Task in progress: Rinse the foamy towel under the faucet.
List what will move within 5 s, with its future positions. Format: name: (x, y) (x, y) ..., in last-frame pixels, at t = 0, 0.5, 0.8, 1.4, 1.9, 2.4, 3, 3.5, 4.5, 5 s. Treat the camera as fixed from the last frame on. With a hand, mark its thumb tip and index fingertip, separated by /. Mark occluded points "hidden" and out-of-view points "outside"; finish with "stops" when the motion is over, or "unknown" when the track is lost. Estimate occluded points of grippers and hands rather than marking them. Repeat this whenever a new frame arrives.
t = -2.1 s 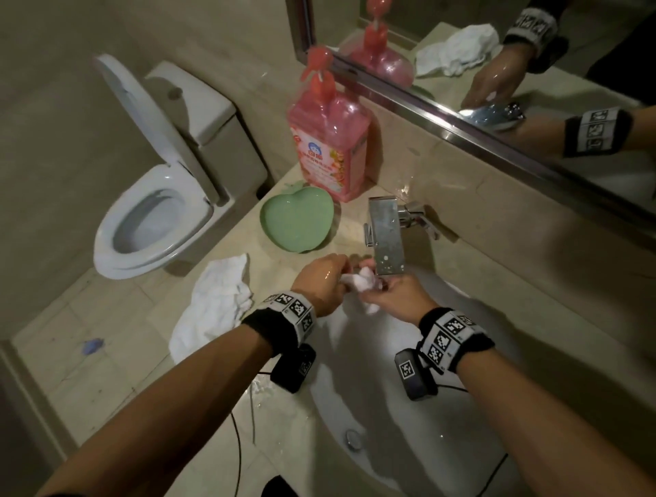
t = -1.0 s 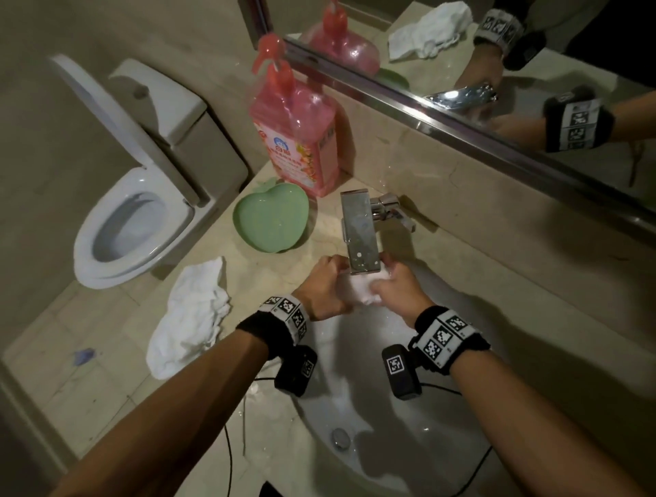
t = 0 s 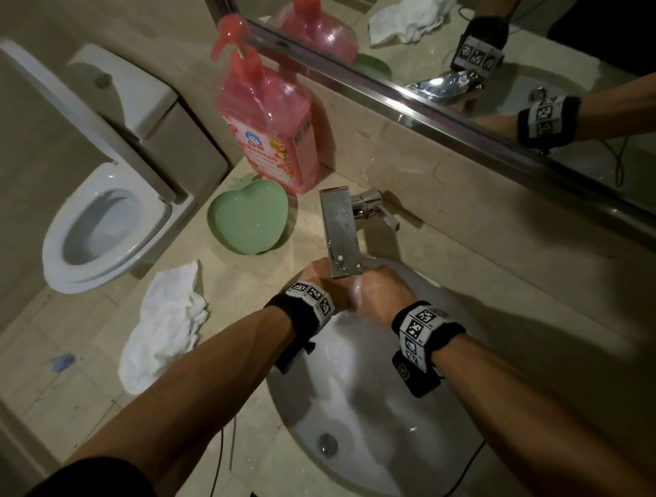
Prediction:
white towel with flower emblem: (356, 292) (342, 290) (340, 283) (366, 295) (343, 295) (338, 289) (356, 286) (360, 286) (346, 297) (376, 293)
left hand: (356, 300)/(360, 278) (347, 299)/(348, 273) (337, 303)/(334, 269) (352, 286)/(364, 264) (328, 307)/(316, 288) (323, 315)/(318, 289) (346, 296)/(348, 286) (363, 293)/(363, 281) (334, 284)/(323, 277) (349, 274)/(348, 264)
right hand: (351, 301)/(358, 304) (355, 300)/(333, 286) (347, 289)/(344, 276) (391, 293)/(390, 260) (374, 288)/(349, 284) (339, 304)/(343, 277) (343, 316)/(344, 274) (361, 294)/(363, 294) (355, 273)/(348, 276) (390, 289)/(393, 273)

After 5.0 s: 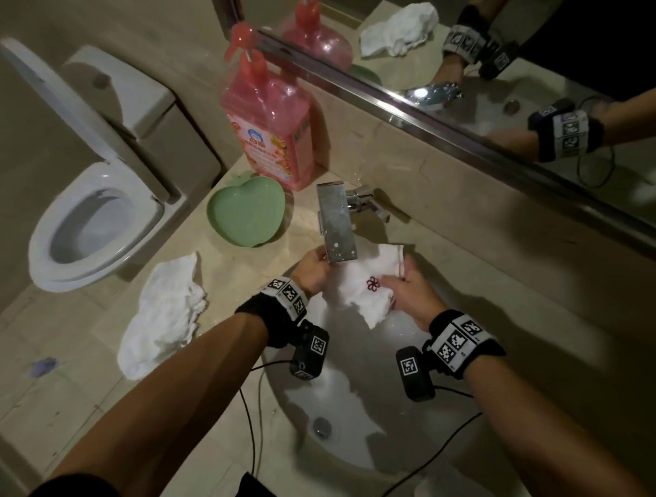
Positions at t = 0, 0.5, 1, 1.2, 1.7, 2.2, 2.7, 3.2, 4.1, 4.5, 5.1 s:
white towel with flower emblem: (368, 282) (324, 287) (345, 283) (348, 277) (344, 283) (349, 278) (341, 278) (338, 286) (345, 281) (327, 281) (339, 277)
left hand: (342, 264)/(341, 255) (310, 268)/(303, 252) (337, 293)/(323, 260) (350, 309)/(349, 279) (327, 277)/(329, 264) (355, 282)/(357, 274) (331, 293)/(321, 263) (335, 308)/(324, 274) (321, 276)/(314, 259) (298, 273)/(301, 263) (327, 306)/(318, 269)
right hand: (380, 279)/(383, 264) (342, 283)/(337, 265) (353, 277)/(346, 263) (358, 277)/(351, 256) (329, 304)/(330, 282) (354, 282)/(356, 291) (339, 299)/(347, 260) (326, 308)/(338, 274) (360, 272)/(369, 264) (364, 270)/(350, 263) (354, 283)/(352, 252)

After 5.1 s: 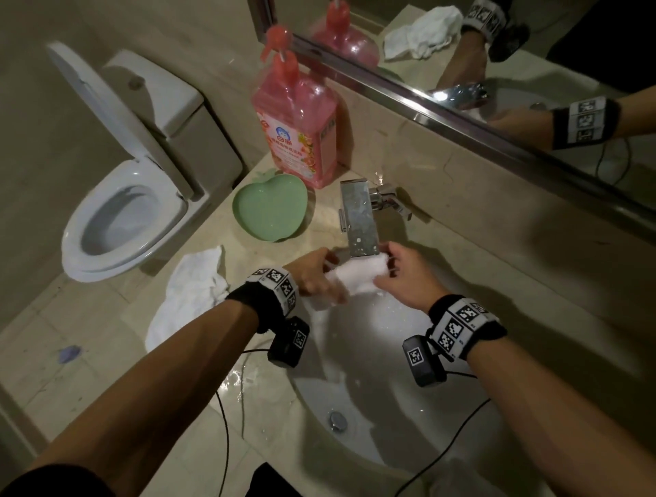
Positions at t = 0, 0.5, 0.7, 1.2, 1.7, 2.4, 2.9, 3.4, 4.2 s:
white towel with flower emblem: (358, 274) (372, 273) (364, 272) (371, 272) (356, 270) (368, 278) (363, 272) (381, 270) (368, 274)
left hand: (346, 301)/(337, 265) (360, 275)/(362, 266) (359, 276)/(351, 264) (376, 280)/(382, 251) (353, 284)/(345, 264) (349, 257)/(339, 244) (351, 292)/(355, 266) (378, 289)/(375, 264) (362, 277)/(352, 263)
right hand: (373, 280)/(371, 249) (364, 294)/(369, 256) (358, 282)/(360, 263) (368, 281)/(369, 268) (354, 288)/(364, 254) (382, 268)/(389, 266) (357, 272)/(354, 248) (390, 280)/(385, 255) (367, 277)/(373, 277)

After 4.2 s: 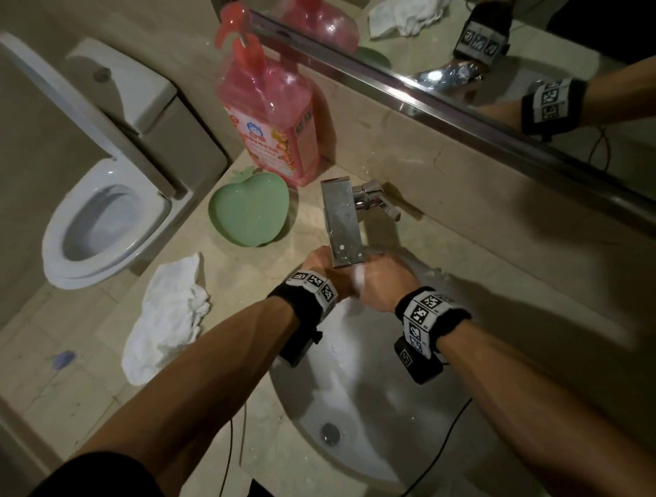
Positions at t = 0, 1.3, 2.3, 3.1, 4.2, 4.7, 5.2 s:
white towel with flower emblem: (358, 278) (360, 280) (347, 280) (356, 282) (354, 275) (356, 282) (343, 277)
left hand: (351, 281)/(340, 265) (359, 298)/(364, 264) (322, 278)/(316, 256) (343, 307)/(333, 265) (343, 297)/(341, 260) (343, 285)/(349, 257) (336, 302)/(331, 282)
right hand: (356, 281)/(363, 281) (365, 298)/(372, 261) (373, 277)/(363, 259) (372, 282)/(362, 251) (346, 290)/(341, 267) (355, 304)/(358, 262) (335, 285)/(332, 279)

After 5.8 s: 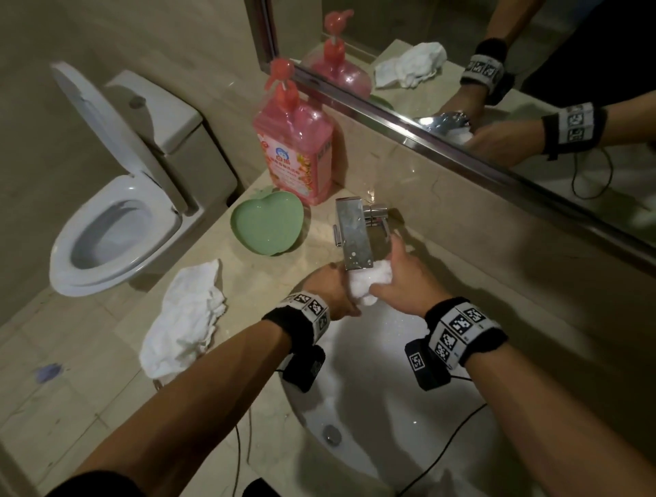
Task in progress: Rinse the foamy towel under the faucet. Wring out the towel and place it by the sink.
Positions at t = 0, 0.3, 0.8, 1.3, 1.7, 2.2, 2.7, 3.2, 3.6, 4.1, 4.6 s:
white towel with flower emblem: (369, 281) (353, 314) (341, 333) (341, 337) (342, 325) (337, 324) (333, 345) (341, 331) (344, 332) (330, 333) (335, 342)
left hand: (363, 311)/(357, 277) (330, 308)/(341, 285) (331, 301)/(339, 285) (328, 329)/(325, 325) (329, 339)/(335, 303) (323, 290)/(329, 278) (319, 343)/(324, 333) (335, 343)/(339, 288) (327, 301)/(335, 274) (318, 315)/(328, 303) (326, 337)/(329, 330)
right hand: (371, 286)/(383, 240) (355, 332)/(356, 309) (323, 358)/(335, 326) (349, 333)/(355, 330) (342, 339)/(342, 311) (318, 337)/(329, 320) (337, 348)/(342, 339) (335, 341)/(342, 322) (325, 340)/(333, 326) (326, 342)/(337, 338) (338, 342)/(344, 334)

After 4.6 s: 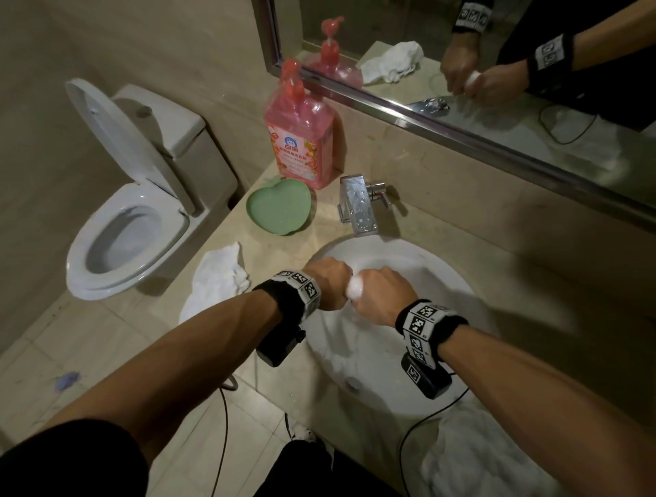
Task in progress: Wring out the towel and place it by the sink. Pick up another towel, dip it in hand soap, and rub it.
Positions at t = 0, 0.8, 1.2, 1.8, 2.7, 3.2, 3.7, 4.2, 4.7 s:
white towel with flower emblem: (355, 288) (354, 247) (318, 261) (270, 330) (468, 460) outside outside hidden hidden
plain white towel: (215, 282) (215, 282) (215, 282) (215, 282) (215, 282) (215, 282) (215, 282) (217, 288) (223, 267)
left hand: (344, 292)/(346, 288) (352, 237)/(342, 208) (333, 243)/(324, 211) (281, 271)/(291, 265) (424, 356)/(421, 345) (457, 467)/(448, 442) (311, 346)/(302, 328) (213, 301)/(204, 290) (211, 233)/(207, 240)
right hand: (354, 296)/(358, 290) (342, 261)/(348, 232) (320, 258)/(332, 231) (312, 280)/(328, 257) (487, 438)/(496, 394) outside/(501, 469) (359, 375)/(357, 368) (231, 301)/(247, 281) (235, 258)/(251, 262)

